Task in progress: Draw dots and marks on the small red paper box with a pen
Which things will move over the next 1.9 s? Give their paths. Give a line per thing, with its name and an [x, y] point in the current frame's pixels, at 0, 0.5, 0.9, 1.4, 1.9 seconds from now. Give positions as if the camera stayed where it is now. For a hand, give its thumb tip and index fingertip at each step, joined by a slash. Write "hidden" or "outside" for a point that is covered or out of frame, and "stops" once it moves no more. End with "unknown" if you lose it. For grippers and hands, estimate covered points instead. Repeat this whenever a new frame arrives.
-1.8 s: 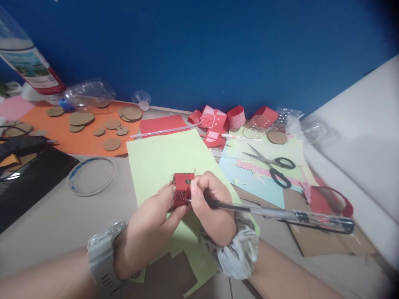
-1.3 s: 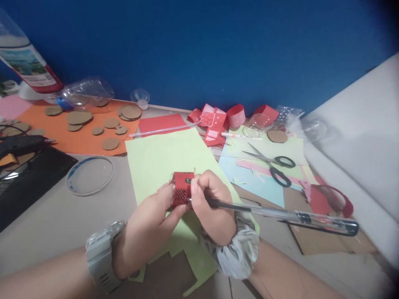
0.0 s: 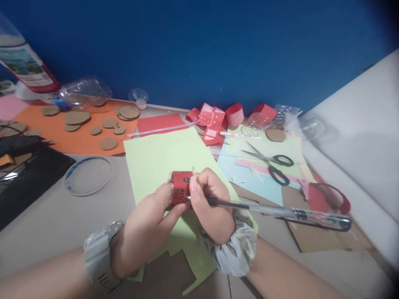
clear pen with black cap: [268, 210] [269, 209] [268, 210] [272, 215] [263, 190]
left hand: [183, 201]/[179, 202] [184, 201]/[182, 202] [185, 199]/[184, 198] [187, 200]/[186, 200] [196, 192]/[192, 190]
right hand: [187, 181]/[199, 198] [187, 182]/[199, 197] [187, 183]/[201, 198] [195, 178]/[206, 199] [212, 161]/[214, 183]

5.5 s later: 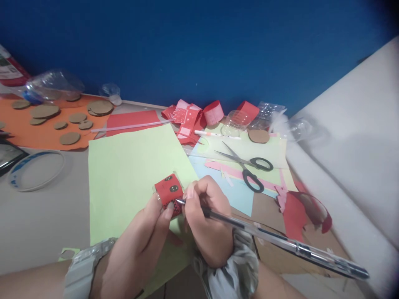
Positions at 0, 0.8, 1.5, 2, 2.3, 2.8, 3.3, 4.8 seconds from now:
clear pen with black cap: [268, 237] [270, 236] [271, 228] [270, 230] [270, 229] [270, 222] [268, 220] [260, 215]
left hand: [178, 211]/[177, 184] [172, 201]/[178, 186] [179, 195]/[187, 180] [177, 194]/[181, 185] [176, 193]/[179, 182] [181, 207]/[182, 185] [178, 203]/[180, 191] [177, 203]/[178, 186]
right hand: [184, 192]/[194, 206] [186, 191]/[195, 206] [188, 189]/[193, 206] [181, 194]/[193, 207] [183, 191]/[194, 206] [186, 187]/[196, 206] [184, 186]/[194, 206] [188, 183]/[193, 203]

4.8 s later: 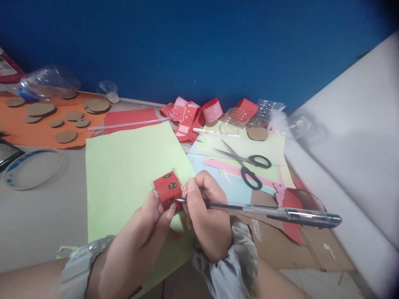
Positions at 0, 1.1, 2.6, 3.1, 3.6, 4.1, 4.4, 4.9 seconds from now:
clear pen with black cap: [258, 211] [270, 222] [264, 214] [264, 214] [264, 214] [261, 216] [264, 218] [267, 216]
left hand: [175, 201]/[176, 183] [176, 204]/[176, 216] [174, 206]/[176, 210] [175, 204]/[178, 209] [174, 206]/[177, 207] [172, 205]/[175, 214] stops
right hand: [186, 180]/[191, 200] [186, 189]/[192, 204] [184, 188]/[190, 201] [184, 189]/[190, 202] [184, 187]/[189, 203] [183, 187]/[190, 201] [184, 187]/[191, 201] [186, 189]/[189, 203]

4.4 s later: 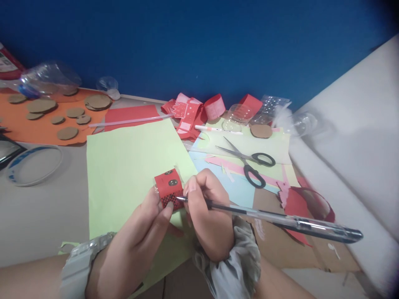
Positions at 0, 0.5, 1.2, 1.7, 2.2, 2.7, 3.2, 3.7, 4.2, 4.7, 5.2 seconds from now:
clear pen with black cap: [268, 217] [272, 215] [269, 213] [270, 213] [273, 214] [279, 218] [276, 217] [274, 215] [274, 213] stops
left hand: [178, 201]/[177, 212] [173, 201]/[176, 213] [177, 204]/[178, 210] [175, 202]/[179, 208] [173, 198]/[176, 208] [174, 196]/[177, 209] [174, 198]/[177, 211] [174, 198]/[180, 203] [172, 199]/[177, 209] [174, 199]/[177, 209] [172, 197]/[176, 204]

